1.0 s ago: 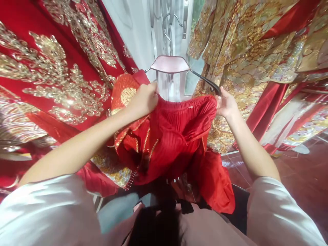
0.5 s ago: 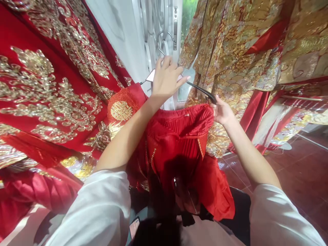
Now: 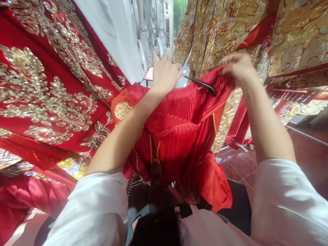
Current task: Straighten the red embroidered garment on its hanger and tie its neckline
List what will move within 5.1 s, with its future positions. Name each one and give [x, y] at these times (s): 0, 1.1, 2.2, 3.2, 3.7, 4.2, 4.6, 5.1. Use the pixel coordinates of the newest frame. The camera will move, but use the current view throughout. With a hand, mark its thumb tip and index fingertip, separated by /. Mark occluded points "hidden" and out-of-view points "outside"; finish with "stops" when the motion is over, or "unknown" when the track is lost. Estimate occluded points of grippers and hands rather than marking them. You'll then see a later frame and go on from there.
red embroidered garment: [172, 130] [168, 133] [167, 133] [173, 129] [163, 131] [162, 127] [171, 127] [168, 128]
left hand: [184, 71]/[179, 72] [135, 88]/[133, 96] [180, 82]/[185, 70] [184, 76]/[183, 81] [181, 77]/[179, 78] [148, 90]/[137, 68] [131, 92]/[132, 96] [162, 127]/[161, 113]
right hand: [225, 67]/[227, 53] [171, 75]/[173, 77] [205, 119]/[202, 117] [202, 71]/[214, 68] [183, 112]/[179, 102] [190, 102]/[195, 104] [200, 77]/[204, 79] [192, 99]/[203, 99]

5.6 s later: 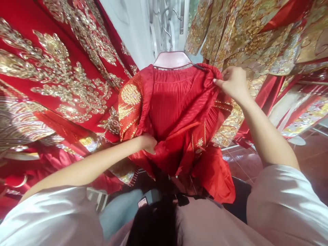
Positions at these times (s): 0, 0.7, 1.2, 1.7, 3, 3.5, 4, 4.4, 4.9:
red embroidered garment: [172, 120] [179, 126] [176, 121] [176, 119] [174, 124] [175, 120] [177, 121] [177, 118] [175, 118]
left hand: [156, 153]/[153, 148] [147, 70]/[146, 77] [135, 55]/[130, 73] [149, 53]/[143, 71] [148, 73]/[142, 81] [155, 61]/[143, 74] [146, 77]/[136, 88] [166, 132]/[157, 129] [161, 141]/[154, 135]
right hand: [216, 83]/[220, 80] [212, 76]/[206, 69] [207, 47]/[207, 61] unknown

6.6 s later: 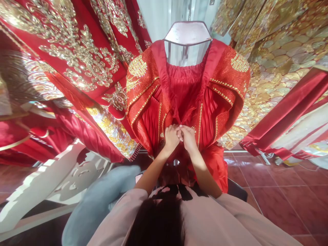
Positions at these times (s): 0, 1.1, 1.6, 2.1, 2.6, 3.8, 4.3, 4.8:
left hand: [179, 130]/[180, 132] [177, 133]/[177, 137] [172, 132]/[172, 136] [186, 112]/[185, 111] [179, 116]/[183, 124] [133, 66]/[121, 70] [142, 84]/[146, 78] [177, 59]/[178, 72]
right hand: [180, 126]/[178, 131] [183, 104]/[178, 112] [183, 124]/[184, 130] [182, 135]/[182, 139] [184, 112]/[180, 111] [256, 78]/[269, 67] [205, 69]/[207, 58] [195, 83]/[192, 84]

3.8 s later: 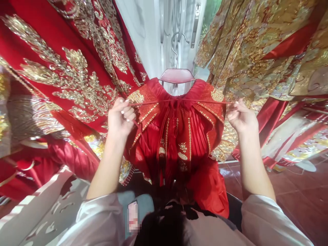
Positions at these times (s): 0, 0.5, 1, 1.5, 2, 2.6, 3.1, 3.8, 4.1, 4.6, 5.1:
left hand: [134, 102]/[124, 106] [140, 115]/[144, 109] [170, 95]/[171, 104] [174, 108]/[173, 112] [173, 113]/[173, 113] [168, 101]/[169, 103] [173, 96]/[169, 102] [171, 105]/[173, 104] [169, 104]/[169, 103] [162, 104]/[162, 107] [156, 79]/[151, 89]
right hand: [232, 105]/[239, 99] [193, 102]/[193, 93] [186, 110]/[183, 111] [175, 107]/[170, 106] [176, 108]/[171, 109] [187, 99]/[187, 104] [182, 96]/[187, 98] [179, 104]/[175, 104] [179, 111]/[180, 113] [189, 98]/[190, 99] [207, 89]/[208, 90]

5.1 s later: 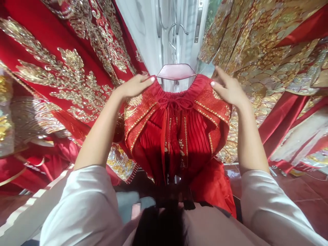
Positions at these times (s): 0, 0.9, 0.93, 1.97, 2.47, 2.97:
red embroidered garment: [177, 130] [179, 126] [179, 126] [176, 118] [168, 114] [168, 114]
left hand: [154, 76]/[149, 87] [143, 81]/[144, 85] [145, 83]/[144, 84] [156, 141]/[151, 131] [203, 205]/[202, 204] [207, 179]/[208, 169]
right hand: [209, 84]/[211, 86] [215, 77]/[211, 87] [213, 79]/[210, 85] [209, 140]/[211, 132] [215, 168]/[216, 172] [224, 197]/[235, 210]

